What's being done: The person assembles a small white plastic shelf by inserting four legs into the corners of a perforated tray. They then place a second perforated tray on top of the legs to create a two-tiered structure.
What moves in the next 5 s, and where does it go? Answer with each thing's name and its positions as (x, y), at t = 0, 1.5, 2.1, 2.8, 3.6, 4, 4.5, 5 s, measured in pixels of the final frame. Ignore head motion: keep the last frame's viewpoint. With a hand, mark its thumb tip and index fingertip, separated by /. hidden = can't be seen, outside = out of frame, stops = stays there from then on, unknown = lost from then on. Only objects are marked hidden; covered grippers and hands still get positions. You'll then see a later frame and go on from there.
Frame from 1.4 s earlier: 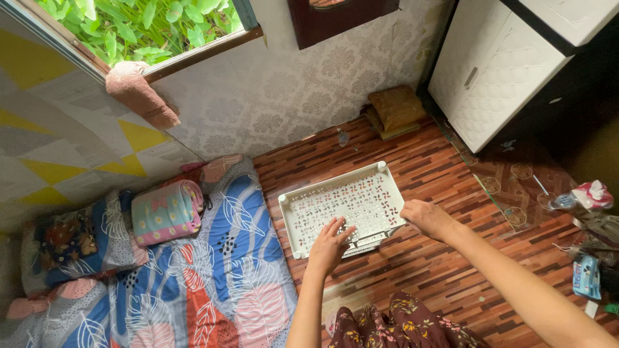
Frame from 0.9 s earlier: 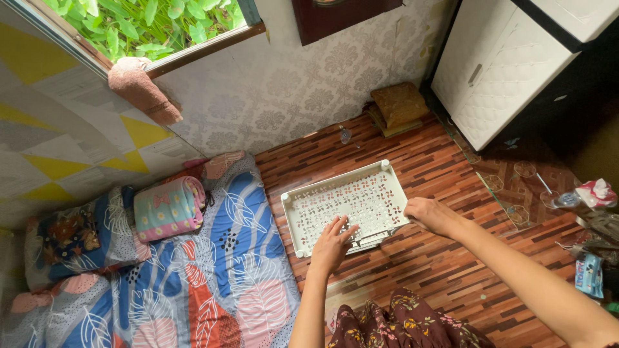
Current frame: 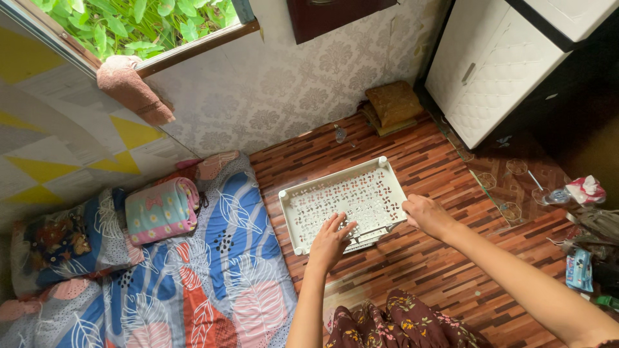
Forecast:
right hand: (408, 215)/(410, 211) (406, 215)/(409, 209) (418, 216)/(412, 214) (410, 221)/(410, 214) (405, 214)/(412, 210) (407, 215)/(413, 210) (413, 205)/(414, 201) (381, 206)/(378, 201)

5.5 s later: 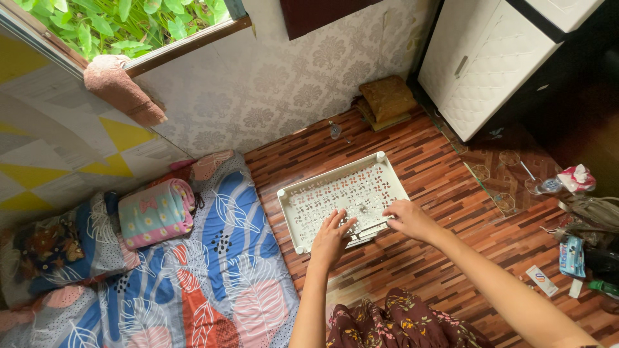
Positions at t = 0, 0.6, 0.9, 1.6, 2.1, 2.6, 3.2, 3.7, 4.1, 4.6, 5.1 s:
right hand: (389, 220)/(386, 215) (389, 225)/(387, 220) (389, 224)/(386, 218) (389, 225)/(387, 219) (386, 224)/(384, 218) (389, 224)/(386, 220) (388, 224)/(385, 219) (387, 223)/(385, 217) (386, 223)/(385, 218) (387, 223)/(386, 218) (379, 202)/(376, 197)

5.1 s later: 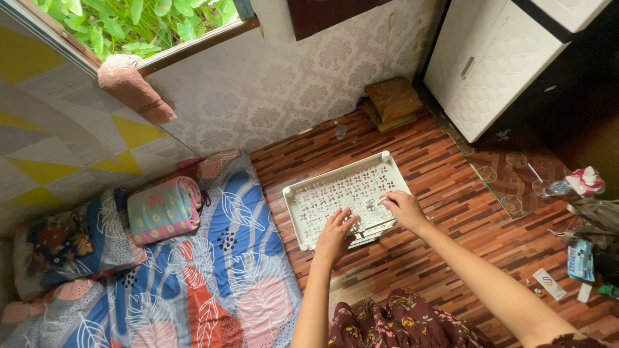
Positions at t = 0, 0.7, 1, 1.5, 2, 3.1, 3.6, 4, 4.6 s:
left hand: (352, 240)/(357, 217) (332, 248)/(325, 226) stops
right hand: (384, 202)/(381, 197) (382, 213)/(378, 206) (361, 235)/(359, 228) (366, 238)/(361, 232) (363, 238)/(361, 233) (364, 238)/(362, 232) (362, 237)/(360, 233) (363, 229)/(361, 230) (375, 196)/(366, 188)

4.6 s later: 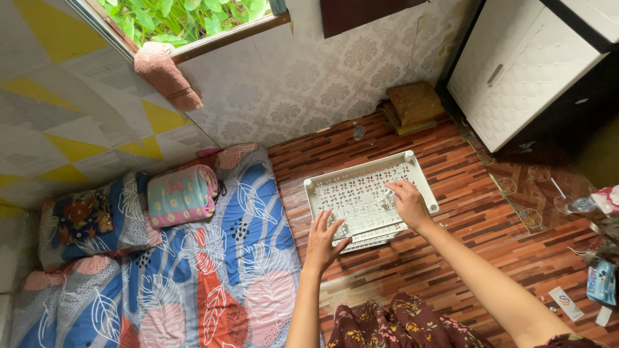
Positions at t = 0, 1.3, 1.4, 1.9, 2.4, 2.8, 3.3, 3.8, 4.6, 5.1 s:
left hand: (350, 239)/(342, 220) (322, 223)/(324, 215) (322, 223)/(325, 215) (324, 223)/(332, 220) stops
right hand: (394, 194)/(386, 184) (356, 238)/(353, 234) (356, 238)/(354, 234) (352, 239)/(355, 236) (353, 240)/(356, 237) (354, 239)/(356, 235) (354, 239)/(356, 236) (353, 239)/(356, 235) (354, 238)/(356, 235) (374, 205)/(370, 202)

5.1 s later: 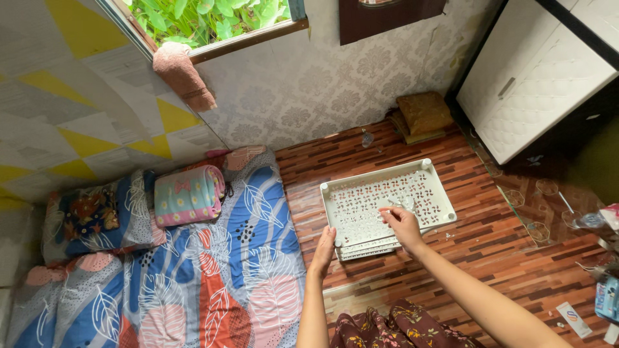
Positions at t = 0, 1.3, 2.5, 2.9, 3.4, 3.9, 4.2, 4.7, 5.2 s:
right hand: (382, 214)/(378, 211) (340, 251)/(342, 241) stops

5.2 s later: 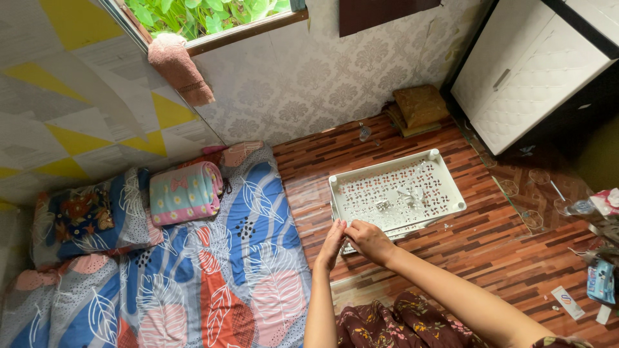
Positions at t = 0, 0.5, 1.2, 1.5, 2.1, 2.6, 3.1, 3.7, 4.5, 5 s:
white perforated plastic shelf tray: (397, 193) (397, 194) (397, 193) (394, 193) (389, 196) (388, 197) stops
left hand: (343, 222)/(350, 218) (343, 222)/(350, 218) (342, 222)/(350, 217) (341, 220)/(349, 217) (334, 222)/(343, 218) (334, 213)/(324, 198) (340, 210)/(323, 201) stops
right hand: (349, 241)/(346, 233) (349, 239)/(347, 233) (350, 237)/(350, 232) (389, 213)/(388, 205) (416, 196)/(412, 189) (433, 171)/(437, 154) (424, 162)/(423, 151) stops

